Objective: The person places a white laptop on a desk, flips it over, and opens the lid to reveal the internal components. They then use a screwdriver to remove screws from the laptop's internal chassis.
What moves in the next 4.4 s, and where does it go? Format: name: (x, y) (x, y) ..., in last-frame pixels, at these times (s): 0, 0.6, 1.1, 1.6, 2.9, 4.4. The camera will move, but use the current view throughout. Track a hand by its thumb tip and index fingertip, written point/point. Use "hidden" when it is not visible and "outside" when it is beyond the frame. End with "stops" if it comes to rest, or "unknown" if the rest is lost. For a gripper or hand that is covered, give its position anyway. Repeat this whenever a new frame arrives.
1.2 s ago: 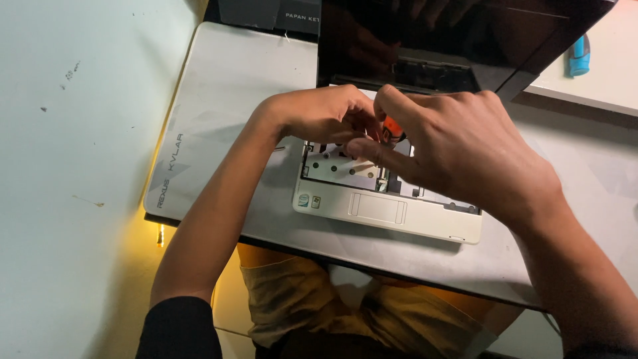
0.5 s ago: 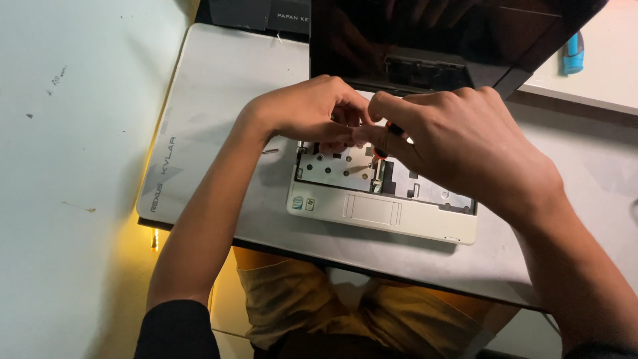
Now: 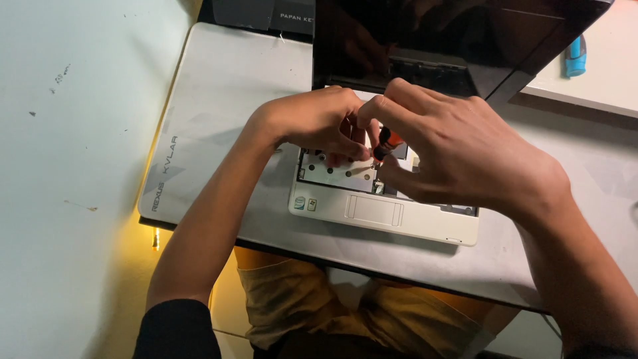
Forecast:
left hand: (366, 155)/(368, 157) (370, 158)/(366, 163) (370, 165)/(359, 168) (368, 170)/(365, 171) (369, 163)/(359, 169) (370, 171)/(358, 168)
right hand: (376, 156)/(378, 128) (375, 148)/(396, 134) (374, 135)/(408, 131) (382, 153)/(402, 133) (390, 152)/(393, 144) (375, 151)/(409, 137)

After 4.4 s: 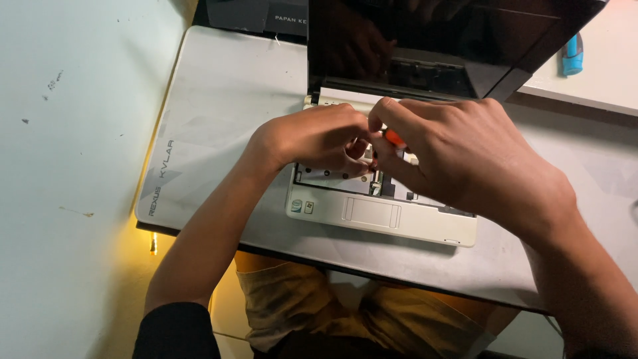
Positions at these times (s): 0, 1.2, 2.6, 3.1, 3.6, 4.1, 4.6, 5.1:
orange and black screwdriver: (391, 140) (394, 122) (472, 189) (589, 113) outside (575, 114) (450, 122) (441, 111)
left hand: (367, 172)/(356, 169) (251, 106)/(256, 111) (394, 180)/(390, 186) (474, 144)/(456, 149) (451, 154)/(449, 158) (409, 123)/(398, 129) (375, 148)/(366, 146) (372, 133)/(372, 136)
right hand: (371, 152)/(405, 138) (385, 117)/(397, 113) (447, 186)/(438, 165) (534, 106)/(540, 94) (626, 72)/(613, 67) (523, 126)/(510, 106) (459, 112)/(445, 92) (444, 110)/(454, 84)

